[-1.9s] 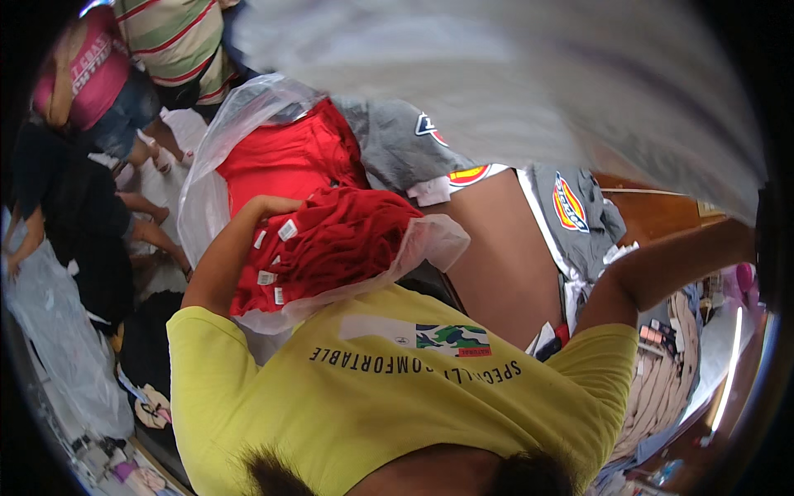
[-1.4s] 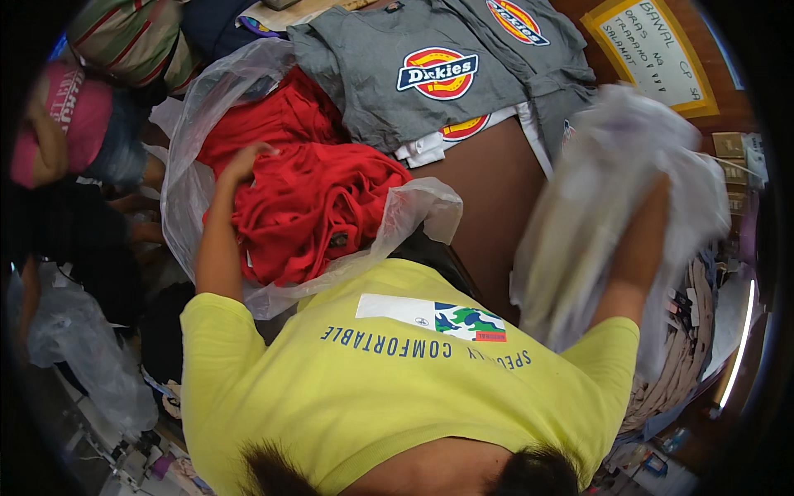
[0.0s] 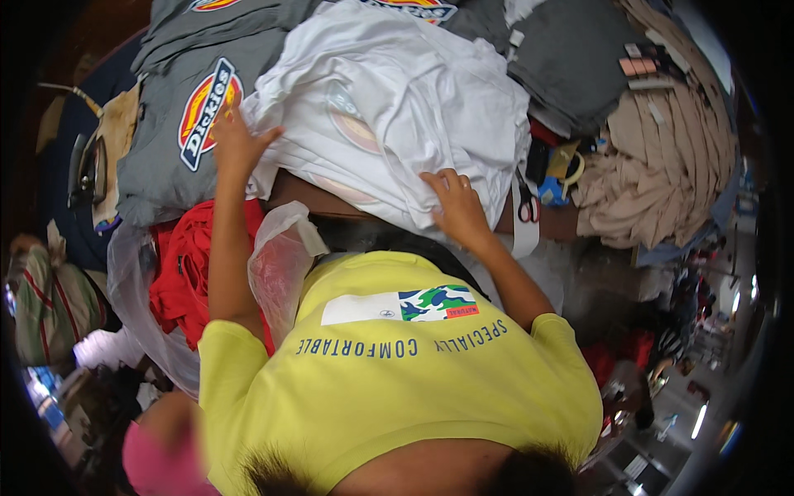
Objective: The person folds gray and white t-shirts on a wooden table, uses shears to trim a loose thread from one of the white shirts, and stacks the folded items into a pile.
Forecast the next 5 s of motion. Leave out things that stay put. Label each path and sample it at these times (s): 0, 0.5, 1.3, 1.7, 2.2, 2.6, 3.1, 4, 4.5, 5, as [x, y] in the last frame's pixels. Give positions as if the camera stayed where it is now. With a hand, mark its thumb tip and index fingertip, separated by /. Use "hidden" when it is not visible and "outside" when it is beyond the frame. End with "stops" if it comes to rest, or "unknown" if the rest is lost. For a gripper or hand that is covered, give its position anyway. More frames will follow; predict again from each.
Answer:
stack of white t-shirts: [385, 118] [401, 129] [398, 98] [389, 48] [370, 20] [417, 138] [415, 143] [436, 153] [453, 160] [458, 162]
left hand: [266, 129]/[233, 102] [269, 111]/[245, 114] [307, 142]/[246, 118] [258, 76]/[219, 59] [165, 3]/outside [319, 227]/[323, 200] [490, 199]/[496, 189] [508, 171]/[517, 164] [509, 150]/[503, 145] [496, 140]/[488, 130]
right hand: [430, 208]/[429, 180] [486, 214]/[512, 210] [511, 90]/[498, 77] unknown

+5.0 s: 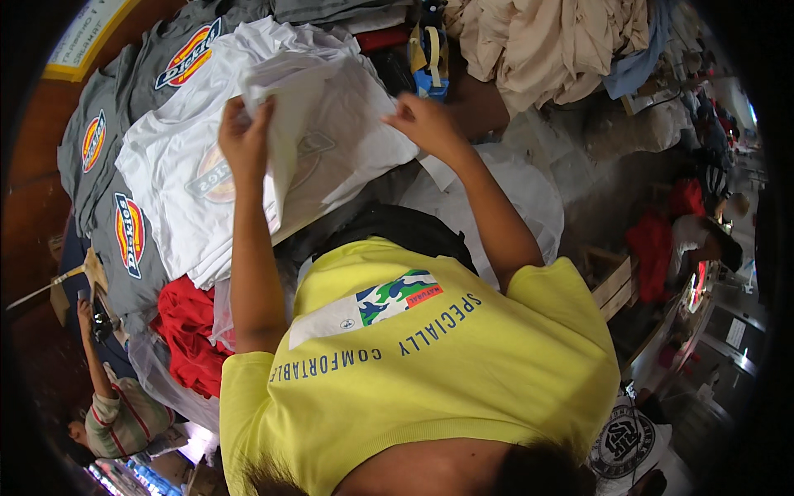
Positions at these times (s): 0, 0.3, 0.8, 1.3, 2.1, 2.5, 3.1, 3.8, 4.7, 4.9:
stack of white t-shirts: [261, 149] [261, 144] [260, 144] [259, 143] [252, 145] [240, 147] [215, 144] [242, 152] stops
left hand: [275, 101]/[265, 99] [312, 118]/[301, 116] [284, 99]/[274, 98] [258, 99]/[249, 90] [268, 103]/[252, 92] [315, 115]/[296, 94] [276, 142]/[261, 114] [177, 154]/[169, 142] [151, 180]/[138, 167] [301, 104]/[307, 84]
right hand: [386, 124]/[402, 118] [396, 123]/[405, 126] [397, 125]/[407, 113] [373, 141]/[386, 125] [362, 157]/[368, 137] [363, 120]/[360, 110] [386, 88]/[359, 107] [304, 71]/[303, 49] [412, 119]/[412, 108] [377, 127]/[387, 113]

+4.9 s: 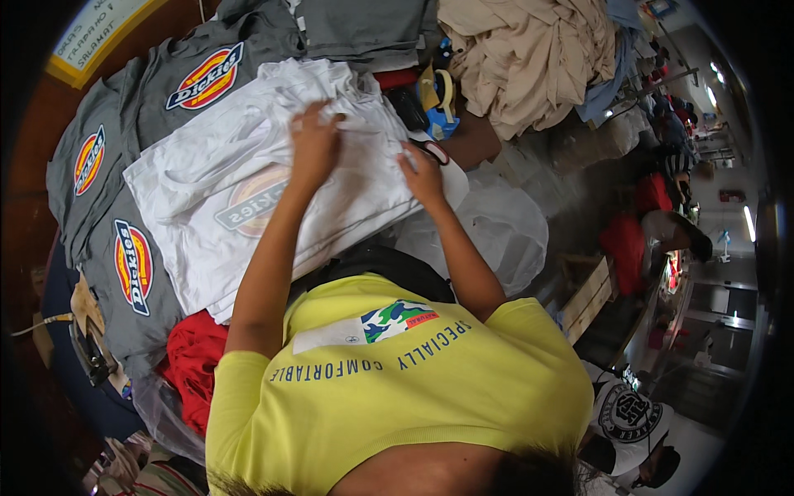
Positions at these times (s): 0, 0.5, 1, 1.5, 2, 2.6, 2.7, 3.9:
black-handled shears: [424, 149] [411, 152] [480, 148] hidden hidden hidden [484, 154] [484, 154]
ballpoint pen: hidden hidden hidden hidden [447, 130] [500, 103] [436, 112] [407, 119]
left hand: [331, 136]/[337, 118] [381, 145]/[372, 130] [362, 137]/[352, 107] [364, 139]/[366, 116] [420, 161]/[406, 161] [413, 169]/[400, 172] [405, 171]/[401, 164] [397, 166]/[398, 156]
right hand: [397, 158]/[402, 147] [409, 156]/[411, 143] [472, 161]/[483, 145] [449, 51]/[456, 47] [470, 102]/[461, 111] [487, 87]/[474, 95] [421, 105]/[424, 98] [398, 118]/[389, 111]

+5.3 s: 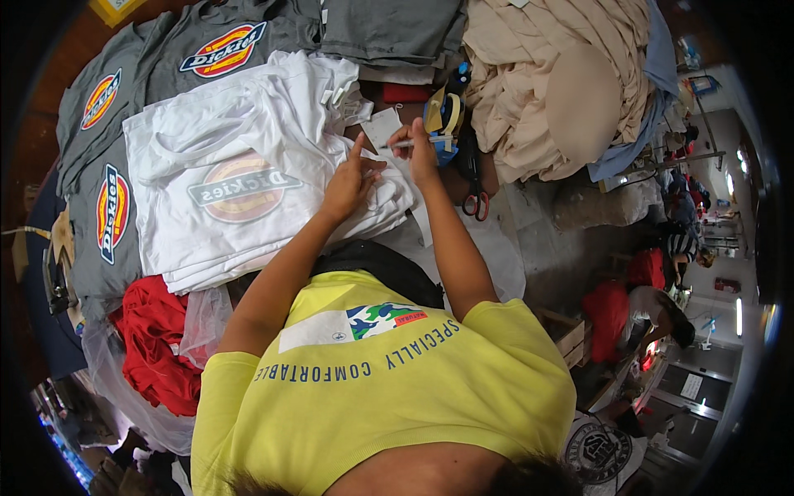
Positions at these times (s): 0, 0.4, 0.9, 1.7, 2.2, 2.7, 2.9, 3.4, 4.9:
ballpoint pen: [404, 144] [400, 162] [392, 161] [548, 96] [487, 66] [485, 67] hidden hidden hidden
left hand: [378, 178]/[361, 133] [378, 183]/[366, 136] [372, 178]/[369, 143] [418, 173]/[409, 114] [149, 254]/[137, 247] [151, 259]/[142, 255] [151, 255]/[145, 255] [170, 246]/[154, 248] [128, 180]/[115, 167]
right hand: [418, 120]/[391, 145] [394, 141]/[377, 163] [363, 162]/[367, 150] [550, 79]/[527, 88] [485, 52]/[488, 57] [497, 41]/[495, 57] [477, 51]/[495, 62] [385, 135]/[394, 141] [324, 101]/[329, 79]

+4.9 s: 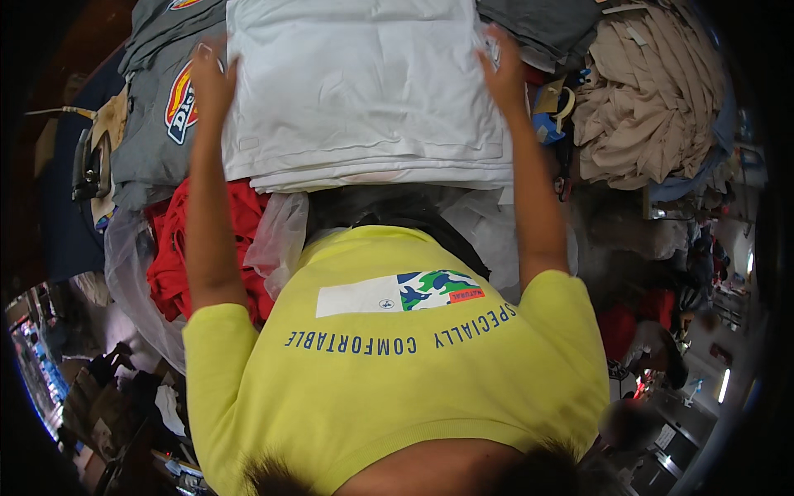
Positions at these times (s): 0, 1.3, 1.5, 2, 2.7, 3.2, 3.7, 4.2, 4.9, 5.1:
stack of white t-shirts: [362, 93] [380, 99] [381, 98] [379, 107] [368, 93] [362, 91] stops
black-handled shears: [562, 177] [565, 155] [562, 157] [596, 202] [362, 109] [380, 133] [395, 157] [375, 145] [369, 138] [367, 139]
left hand: [237, 56]/[226, 38] [294, 140]/[293, 133] [303, 135]/[304, 135] [239, 82]/[237, 97] [305, 145]/[307, 145] [317, 139]/[315, 139] [335, 135]/[328, 123] [341, 144]/[333, 123] [334, 139]/[319, 113] [335, 137]/[320, 113]
right hand: [479, 52]/[490, 37] [555, 175]/[570, 167] [554, 177]/[569, 167] [590, 202]/[593, 193] [372, 130]/[368, 100] [389, 155]/[387, 131] [399, 198]/[411, 156] [386, 183]/[392, 141] [377, 179]/[386, 137] [378, 177]/[386, 140]

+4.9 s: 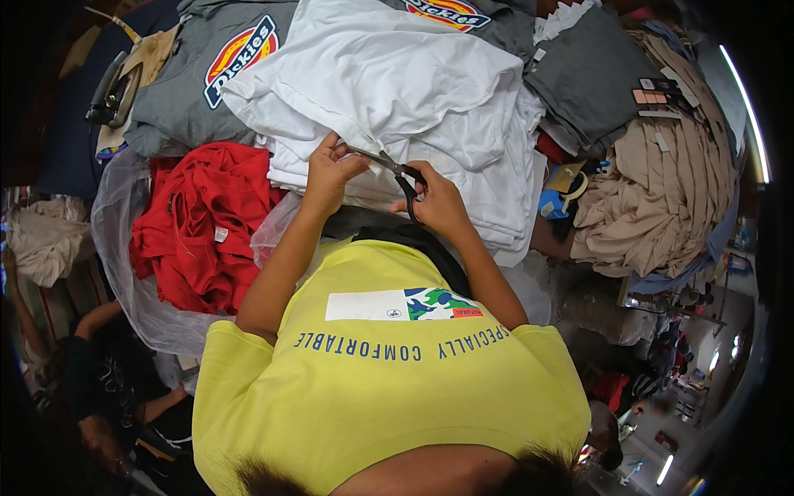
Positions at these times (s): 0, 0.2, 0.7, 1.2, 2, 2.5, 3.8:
stack of white t-shirts: [397, 122] [396, 121] [394, 117] [392, 114] [391, 109] [391, 109] [390, 101]
black-handled shears: [397, 170] [395, 170] [393, 163] [393, 161] [387, 155] [392, 157] [380, 136]
left hand: [364, 160]/[357, 130] [366, 159]/[358, 130] [365, 151]/[354, 121] [359, 140]/[343, 109] [356, 138]/[345, 108] [351, 129]/[337, 100] [338, 115]/[324, 87]
right hand: [391, 211]/[411, 174] [392, 209]/[409, 176] [386, 204]/[409, 166] [385, 199]/[408, 167] [381, 194]/[404, 160] [386, 190]/[406, 163] [379, 170]/[396, 140]

